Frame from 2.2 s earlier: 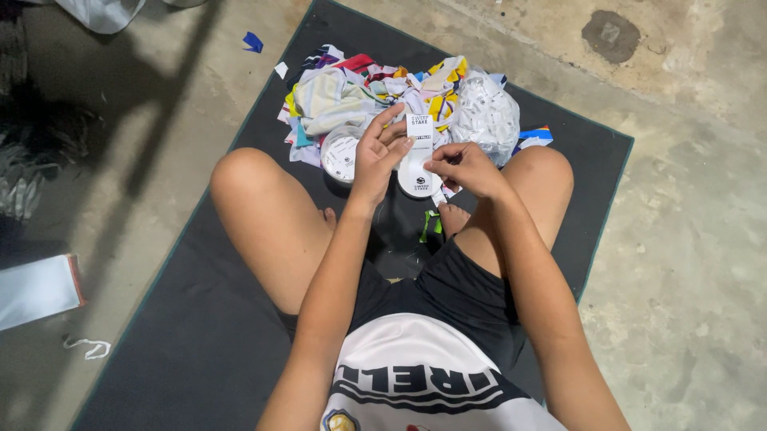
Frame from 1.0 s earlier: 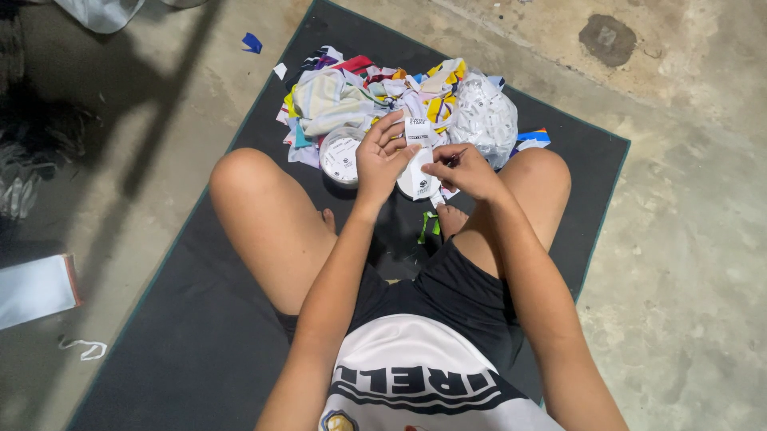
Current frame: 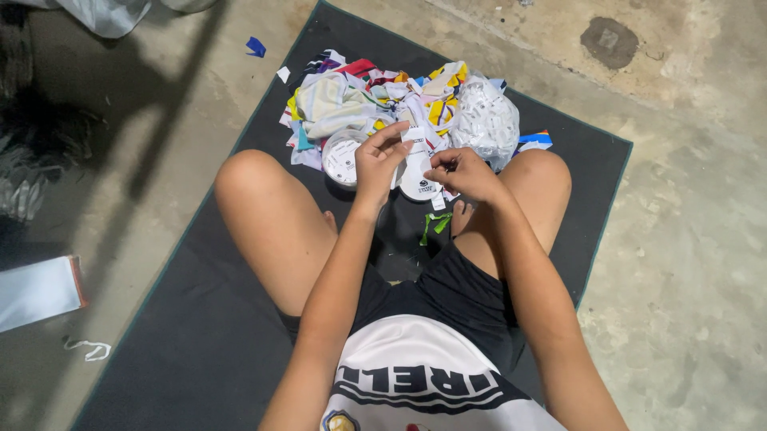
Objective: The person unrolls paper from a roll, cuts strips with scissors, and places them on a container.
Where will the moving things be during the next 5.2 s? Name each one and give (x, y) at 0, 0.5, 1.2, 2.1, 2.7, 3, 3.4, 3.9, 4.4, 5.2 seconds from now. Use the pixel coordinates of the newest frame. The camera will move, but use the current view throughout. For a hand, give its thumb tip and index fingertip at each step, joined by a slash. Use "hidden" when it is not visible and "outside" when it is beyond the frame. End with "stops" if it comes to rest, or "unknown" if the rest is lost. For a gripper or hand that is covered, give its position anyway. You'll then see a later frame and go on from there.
small black and red scissors: (448, 165) (447, 169) (456, 172) (460, 173) (468, 159) (471, 151) (467, 145) (461, 146) stops
long white printed label strip: (415, 148) (417, 142) (418, 133) (429, 152) (417, 146) (424, 146) (444, 135) stops
left hand: (412, 143)/(404, 121) (416, 141)/(406, 114) (416, 137)/(403, 107) (429, 146)/(427, 126) (423, 146)/(420, 118) (433, 155)/(430, 122) (441, 165)/(442, 121) (443, 170)/(444, 126) stops
right hand: (429, 175)/(428, 173) (429, 172)/(428, 166) (433, 170)/(433, 164) (438, 178)/(436, 172) (447, 158)/(453, 153) (458, 145)/(470, 149) (462, 139)/(477, 146) (452, 139)/(469, 147) (458, 145)/(466, 148) (459, 152)/(464, 147)

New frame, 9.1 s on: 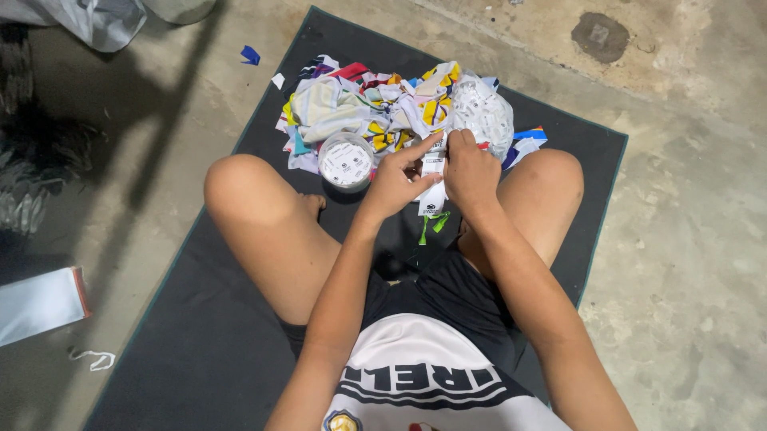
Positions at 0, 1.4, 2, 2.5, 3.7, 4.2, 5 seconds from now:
small black and red scissors: (448, 151) (477, 147) (462, 159) (494, 170) (464, 195) (461, 205) (457, 206)
short white printed label: (433, 183) (431, 177) (425, 180) (436, 186) (432, 205) (360, 186) hidden
long white printed label strip: (437, 141) (437, 140) (435, 151) (471, 163) (447, 180) (436, 196) (430, 200)
left hand: (437, 177)/(438, 135) (440, 174)/(437, 126) (430, 179)/(421, 143) (432, 177)/(433, 168) (436, 196)/(434, 188) (354, 175)/(342, 173) (349, 176)/(347, 176)
right hand: (450, 157)/(454, 150) (450, 144)/(449, 148) (435, 160)/(433, 158) (486, 176)/(486, 166) (449, 181)/(441, 171) (455, 188)/(447, 179) (447, 192)/(437, 184)

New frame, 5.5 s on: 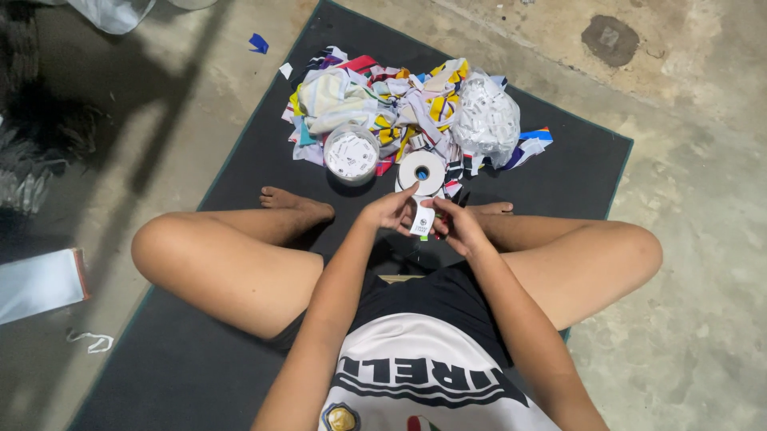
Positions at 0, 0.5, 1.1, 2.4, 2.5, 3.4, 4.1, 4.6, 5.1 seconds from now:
small black and red scissors: (449, 214) (434, 228) (440, 213) (439, 210) (441, 210) (497, 189) (472, 186) (475, 188) (482, 184)
long white printed label strip: (423, 218) (405, 224) (397, 205) (334, 176) (391, 158) (459, 194) (434, 191) (444, 185) (441, 195)
left hand: (421, 181)/(427, 209) (392, 172)/(404, 186) (386, 177)/(375, 152) (370, 164)/(378, 149) (380, 165)/(391, 153) (454, 219)/(437, 181) (426, 175)/(421, 171) (447, 195)/(440, 173) (434, 189)/(434, 181)
right hand: (435, 198)/(422, 202) (416, 210)/(405, 220) (420, 208)/(412, 208) (423, 203)/(414, 203) (425, 198)/(412, 202) (475, 165)/(473, 169) (441, 189)/(439, 182) (444, 181)/(446, 179) (445, 176)/(447, 175)

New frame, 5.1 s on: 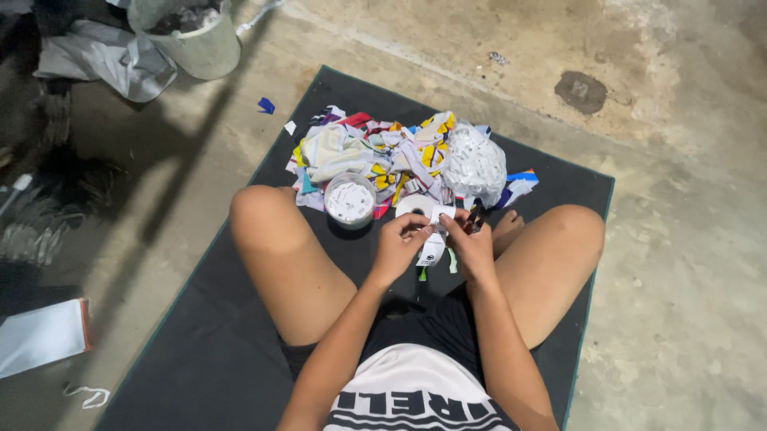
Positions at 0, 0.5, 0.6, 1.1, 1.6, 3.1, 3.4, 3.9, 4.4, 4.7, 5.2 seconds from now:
small black and red scissors: (473, 221) (474, 217) (470, 219) (467, 218) (461, 159) (449, 187) (450, 179) (454, 180) (459, 175) (460, 177) (470, 177)
long white printed label strip: (436, 233) (440, 232) (440, 236) (432, 238) (423, 186) (425, 190) (425, 184) (429, 181) (431, 177) (431, 184) (438, 198)
left hand: (429, 228)/(428, 220) (434, 241)/(432, 232) (435, 247)/(434, 236) (432, 241)/(432, 233) (428, 184)/(427, 179) (429, 183)/(426, 171) (430, 179)/(428, 164) (434, 185)/(433, 161) (433, 191)/(427, 147) (432, 193)/(423, 138) (438, 201)/(444, 162)
right hand: (439, 216)/(441, 214) (443, 211)/(444, 214) (444, 212)/(445, 215) (437, 213)/(438, 218) (435, 166)/(442, 168) (445, 198)/(452, 200) (447, 191)/(451, 193) (450, 192)/(454, 194) (455, 188)/(461, 191) (452, 186)/(461, 191) (449, 184)/(454, 184)

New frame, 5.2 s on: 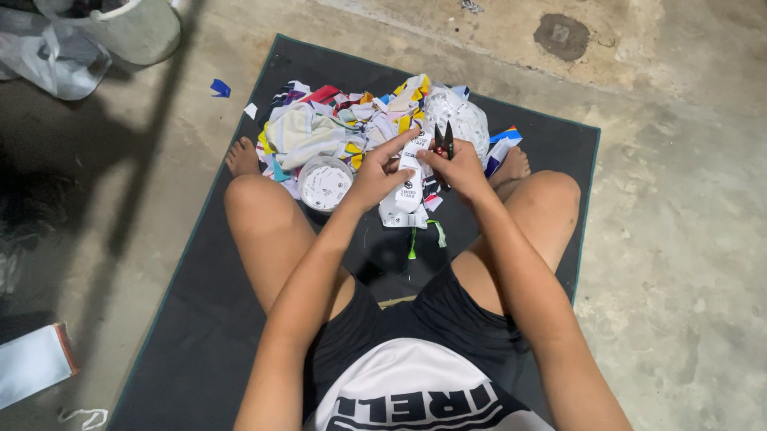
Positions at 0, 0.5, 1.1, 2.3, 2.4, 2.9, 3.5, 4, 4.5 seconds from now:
small black and red scissors: (443, 142) (446, 140) (435, 153) (430, 155) stops
left hand: (411, 173)/(414, 130) (407, 157)/(411, 131) (411, 169)/(410, 132) (415, 172)/(417, 135) stops
right hand: (422, 152)/(428, 152) (422, 149)/(430, 152) (438, 161)/(444, 161) (428, 156)/(437, 161) stops

